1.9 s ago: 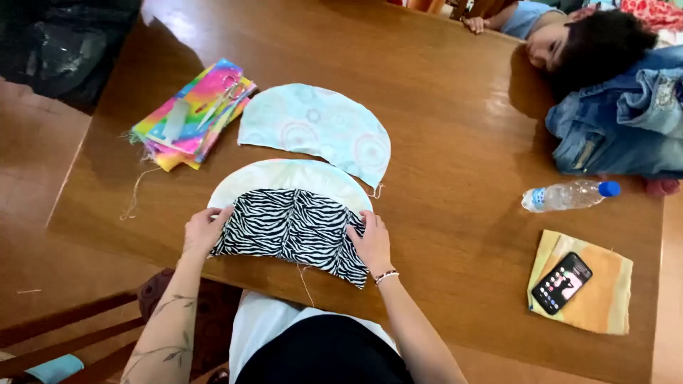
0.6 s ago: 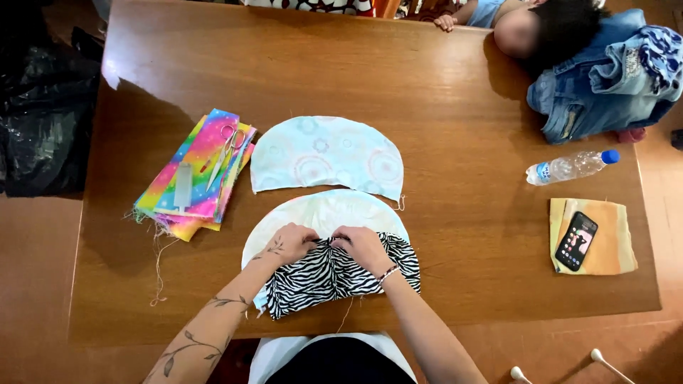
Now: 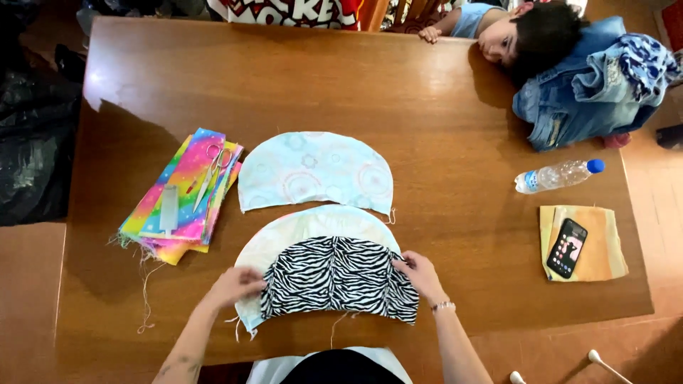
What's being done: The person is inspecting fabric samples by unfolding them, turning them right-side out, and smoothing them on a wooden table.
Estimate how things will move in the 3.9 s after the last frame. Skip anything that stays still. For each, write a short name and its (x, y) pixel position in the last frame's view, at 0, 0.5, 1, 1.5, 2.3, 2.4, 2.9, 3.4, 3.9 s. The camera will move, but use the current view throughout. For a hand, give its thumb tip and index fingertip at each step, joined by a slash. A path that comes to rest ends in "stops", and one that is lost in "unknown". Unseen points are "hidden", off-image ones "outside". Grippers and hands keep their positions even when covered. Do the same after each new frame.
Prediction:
zebra-print fabric piece: (335, 275) (335, 220) (319, 162) (321, 161) (319, 174) stops
tropical leaf-print fabric piece with cream reverse: (316, 225) (316, 225) (316, 225) (316, 225) (316, 225) (316, 225) (329, 267) (372, 303) (435, 356)
left hand: (267, 288)/(266, 281) (284, 236)/(277, 240) (285, 165)/(274, 141) (315, 166)/(307, 144) (279, 273)/(259, 248) (304, 317)/(297, 290) (321, 283)/(325, 284) (365, 285)/(367, 282) (433, 365)/(431, 365)
right hand: (393, 263)/(394, 261) (396, 197)/(397, 194) (361, 150)/(368, 135) (328, 158)/(338, 136) (404, 227)/(409, 220) (396, 256)/(399, 248) (385, 285)/(385, 278) (368, 304)/(380, 278) (415, 281)/(418, 290)

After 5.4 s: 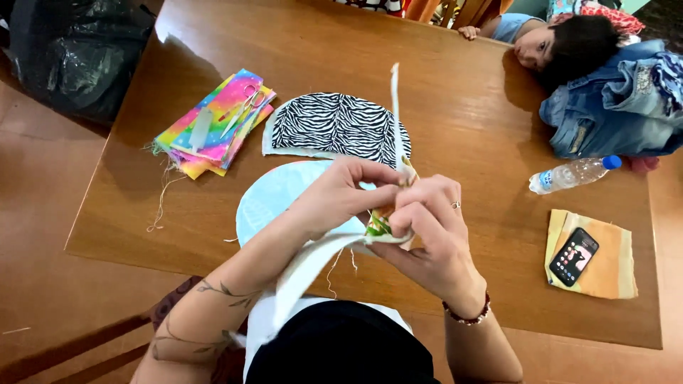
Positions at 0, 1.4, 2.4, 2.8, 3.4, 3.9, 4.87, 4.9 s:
tropical leaf-print fabric piece with cream reverse: (363, 229) (357, 289) (353, 282) (348, 294) (335, 276) (339, 286) (343, 267) (344, 267)
left hand: (404, 189)/(416, 192) (362, 237)/(354, 241) (329, 275)/(335, 282) (309, 299)/(325, 296) (338, 273)/(350, 264) (331, 271)/(346, 273) (348, 284)/(349, 261) (349, 278)/(348, 260)
right hand: (363, 238)/(400, 236) (378, 310)/(381, 282) (363, 291)/(368, 286) (387, 343)/(360, 308) (342, 266)/(351, 266) (365, 290)/(341, 259) (355, 266)/(371, 263) (356, 264)/(374, 263)

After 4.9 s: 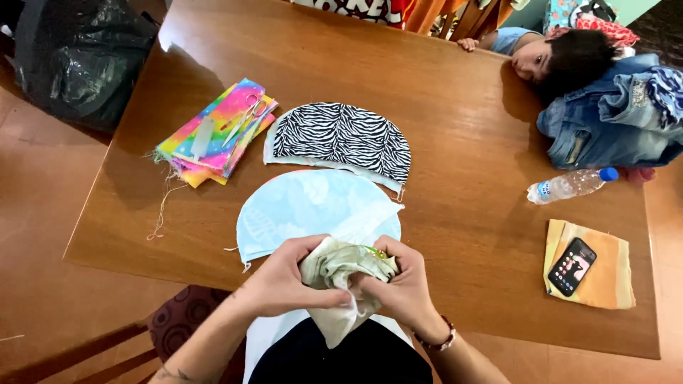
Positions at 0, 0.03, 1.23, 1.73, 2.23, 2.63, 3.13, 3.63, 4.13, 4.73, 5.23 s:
tropical leaf-print fabric piece with cream reverse: (344, 277) (344, 277) (342, 282) (336, 280) (334, 279) (331, 274) (316, 270) (326, 269) (359, 276) (350, 244) (362, 238)
left hand: (349, 296)/(350, 273) (350, 290)/(349, 272) (322, 286)/(316, 290) (318, 270)/(316, 264) (313, 264)/(308, 275) (311, 258)/(307, 277) (287, 254)/(290, 272) (314, 247)/(294, 258) (353, 288)/(341, 274) (333, 230)/(326, 226) (355, 265)/(341, 246)
right hand: (356, 277)/(372, 275) (356, 275)/(375, 274) (333, 313)/(365, 321) (319, 314)/(351, 327) (326, 320)/(358, 322) (319, 309)/(347, 321) (316, 305)/(323, 285) (324, 296)/(347, 286) (371, 251)/(383, 253) (341, 263)/(362, 250) (359, 232)/(355, 213)

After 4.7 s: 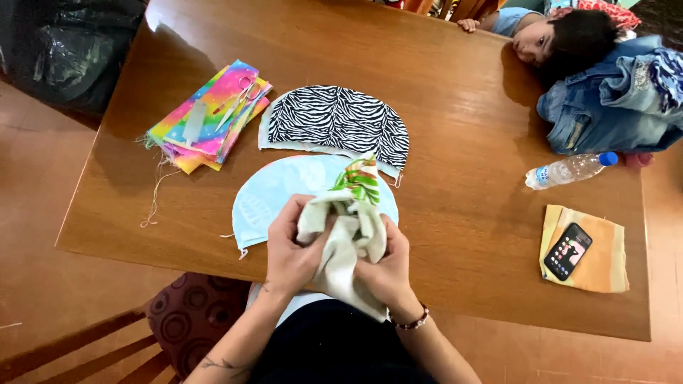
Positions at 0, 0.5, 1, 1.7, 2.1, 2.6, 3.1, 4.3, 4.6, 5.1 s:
tropical leaf-print fabric piece with cream reverse: (349, 229) (361, 223) (341, 215) (359, 207) (336, 209) (348, 224) (342, 273) (346, 273) (358, 233) (349, 232)
left hand: (332, 215)/(325, 211) (355, 251)/(341, 231) (337, 217)/(323, 212) (356, 244)/(333, 239) (321, 211)/(306, 221) (352, 276)/(349, 233) (328, 242)/(328, 245) (325, 232)/(334, 214) (334, 254)/(327, 225) (308, 231)/(307, 237)
right hand: (340, 248)/(362, 235) (358, 217)/(355, 199) (327, 246)/(349, 227) (361, 210)/(365, 210) (330, 243)/(353, 224) (361, 228)/(367, 217) (340, 254)/(356, 226) (390, 229)/(356, 230) (358, 239)/(372, 216) (355, 246)/(363, 236)

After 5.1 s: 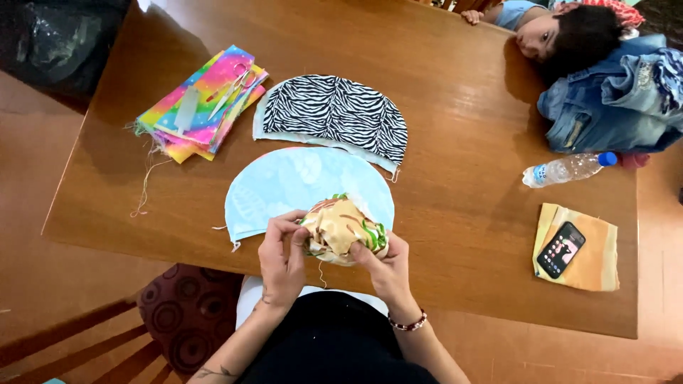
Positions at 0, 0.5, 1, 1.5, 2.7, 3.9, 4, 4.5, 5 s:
tropical leaf-print fabric piece with cream reverse: (343, 227) (353, 239) (361, 230) (365, 229) (334, 248) (325, 242) (321, 254) (331, 233) (344, 240)
left hand: (301, 226)/(299, 231) (288, 204)/(291, 209) (334, 251)/(335, 228) (346, 248)/(342, 231) (299, 211)/(302, 214) (285, 219)/(293, 229) (279, 212)/(286, 224) (330, 255)/(308, 217) (323, 235)/(324, 230)
right hand: (348, 241)/(357, 232) (402, 221)/(349, 195) (336, 269)/(351, 211) (340, 260)/(355, 211) (354, 262)/(329, 237) (331, 261)/(329, 216) (323, 303)/(308, 238) (342, 250)/(331, 223) (323, 257)/(329, 237)

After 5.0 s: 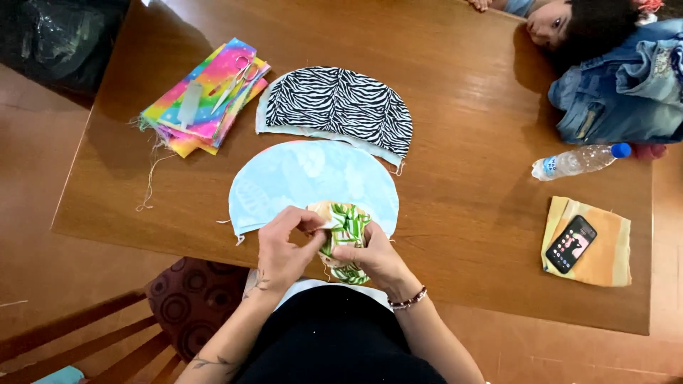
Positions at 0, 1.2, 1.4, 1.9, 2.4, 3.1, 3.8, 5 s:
tropical leaf-print fabric piece with cream reverse: (344, 235) (331, 218) (336, 221) (338, 222) (342, 228) (319, 235) (293, 205) (315, 195)
left hand: (322, 230)/(323, 225) (327, 242)/(333, 248) (319, 233)/(319, 232) (335, 244)/(339, 252) (310, 214)/(320, 197) (275, 188)/(281, 220) (249, 186)/(260, 192) (285, 171)/(276, 159)
right hand: (322, 252)/(329, 232) (338, 229)/(339, 212) (332, 228)/(336, 213) (340, 230)/(343, 222) (347, 219)/(343, 209) (325, 250)/(310, 247) (245, 230)/(259, 227) (317, 179)/(306, 183)

